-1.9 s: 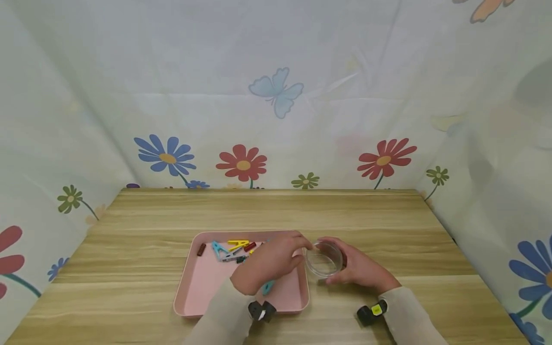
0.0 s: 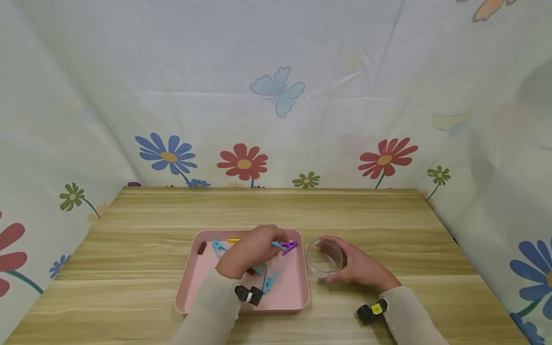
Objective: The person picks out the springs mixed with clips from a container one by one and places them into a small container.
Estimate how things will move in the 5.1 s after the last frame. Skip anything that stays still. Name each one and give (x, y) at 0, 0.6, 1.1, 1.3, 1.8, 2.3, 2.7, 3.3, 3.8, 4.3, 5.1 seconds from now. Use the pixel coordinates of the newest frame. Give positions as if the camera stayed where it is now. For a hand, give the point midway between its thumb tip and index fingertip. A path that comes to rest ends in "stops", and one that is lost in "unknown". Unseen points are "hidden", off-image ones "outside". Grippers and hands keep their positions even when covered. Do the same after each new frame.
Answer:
left hand: (280, 244) (277, 248) (276, 249) (275, 250) (276, 251) (272, 255) (272, 255) (270, 256) (274, 254) (276, 251) (278, 247)

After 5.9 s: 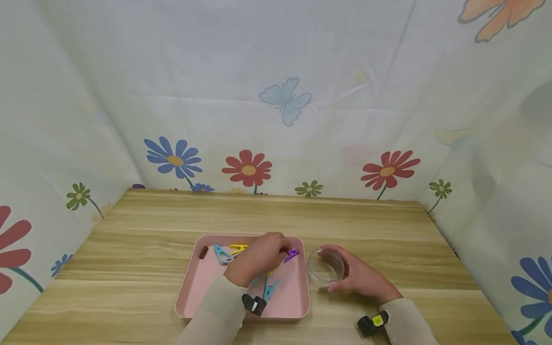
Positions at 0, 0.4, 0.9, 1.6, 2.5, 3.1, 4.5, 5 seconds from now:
dark red spring: (285, 254) (287, 253) (292, 252) (299, 253) (311, 255) (317, 260) (321, 268) (313, 267)
left hand: (284, 251) (288, 251) (291, 251) (299, 252) (310, 254) (315, 259) (319, 268) (318, 269)

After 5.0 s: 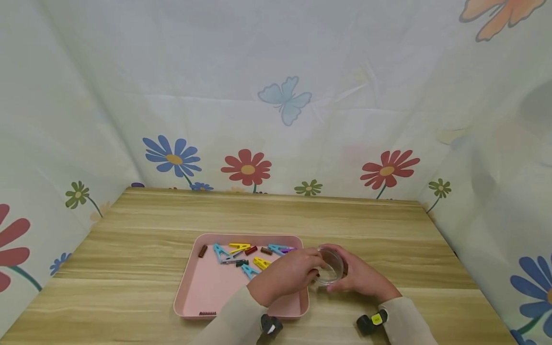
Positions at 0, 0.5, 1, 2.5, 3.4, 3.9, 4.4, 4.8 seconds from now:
left hand: (317, 269) (316, 268) (315, 266) (301, 251) (289, 244) (281, 241) (276, 242) (275, 244)

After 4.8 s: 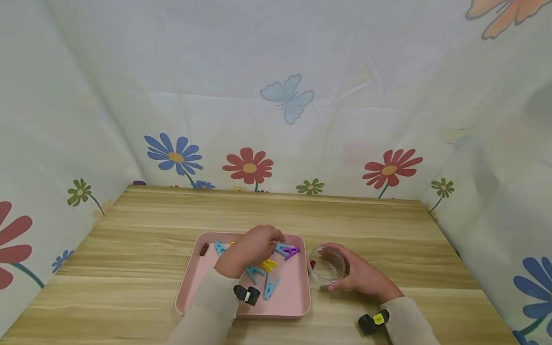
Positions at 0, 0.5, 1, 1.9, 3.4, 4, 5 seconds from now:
brown spring: (270, 251) (270, 251) (270, 252) (271, 252) (273, 248) (277, 246) (284, 246)

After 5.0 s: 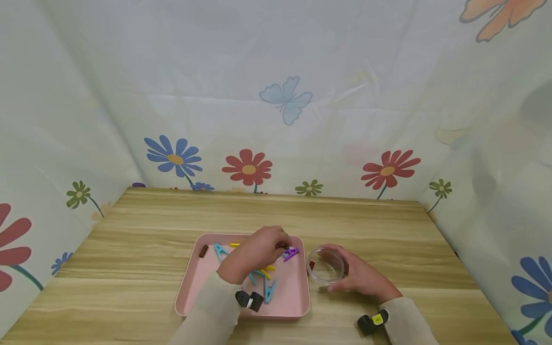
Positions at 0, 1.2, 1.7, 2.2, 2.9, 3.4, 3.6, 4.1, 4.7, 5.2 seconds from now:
brown spring: (284, 246) (296, 252) (301, 255) (306, 256) (313, 261) (316, 263) (316, 264) (317, 266) (319, 269) hidden
left hand: (284, 247) (297, 253) (301, 255) (307, 257) (313, 263) (316, 263) (317, 264) (318, 267) stops

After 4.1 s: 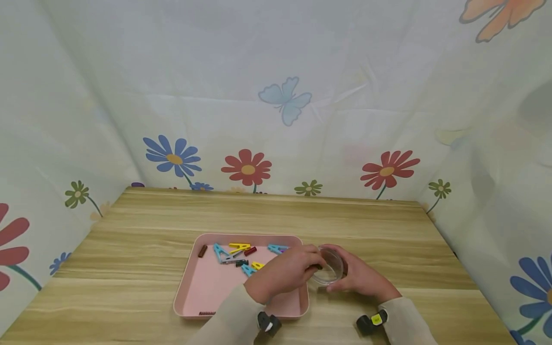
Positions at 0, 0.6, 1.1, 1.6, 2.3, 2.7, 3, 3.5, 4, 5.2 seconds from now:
left hand: (318, 267) (317, 269) (317, 270) (315, 268) (314, 268) (314, 266) (313, 264) (305, 257) (297, 250) (278, 242)

